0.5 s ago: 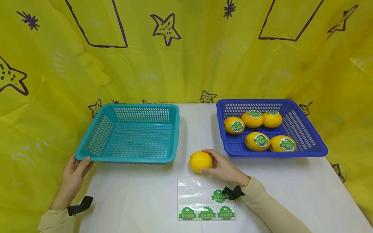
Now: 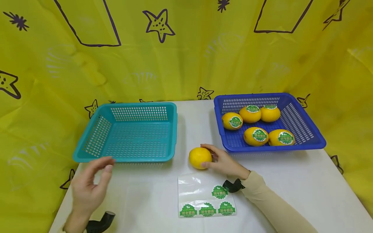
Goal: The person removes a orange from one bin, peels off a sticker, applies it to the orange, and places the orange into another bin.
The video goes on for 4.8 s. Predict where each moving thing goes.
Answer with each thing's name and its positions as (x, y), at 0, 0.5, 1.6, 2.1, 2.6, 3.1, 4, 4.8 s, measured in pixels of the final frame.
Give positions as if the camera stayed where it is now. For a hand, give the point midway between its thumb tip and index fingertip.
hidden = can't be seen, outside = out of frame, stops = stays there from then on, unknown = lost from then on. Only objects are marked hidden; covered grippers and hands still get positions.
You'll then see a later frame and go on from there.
round green sticker: (219, 192) (219, 192) (219, 184) (218, 183) (221, 174) (205, 161) (201, 155) (201, 158)
white sticker sheet: (206, 195) (206, 195) (205, 191) stops
left hand: (113, 161) (182, 181) (192, 184) (192, 183) (188, 177) (201, 165) (196, 158) (197, 153)
right hand: (205, 155) (216, 158) (225, 180) (225, 182) (230, 174) (214, 160) (209, 155) (206, 152)

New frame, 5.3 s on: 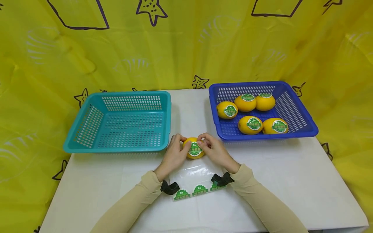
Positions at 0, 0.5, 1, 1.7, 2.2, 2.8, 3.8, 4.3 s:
yellow orange: (194, 148) (194, 148) (194, 148) (193, 149) (193, 149) (208, 143) (235, 123) (234, 128)
round green sticker: (195, 149) (195, 149) (195, 150) (193, 152) (193, 151) (209, 144) (240, 121) (239, 128)
left hand: (191, 142) (193, 145) (193, 148) (193, 149) (194, 151) (209, 145) (241, 123) (236, 129)
right hand: (200, 142) (200, 146) (202, 149) (201, 149) (202, 148) (256, 136) (316, 124) (315, 124)

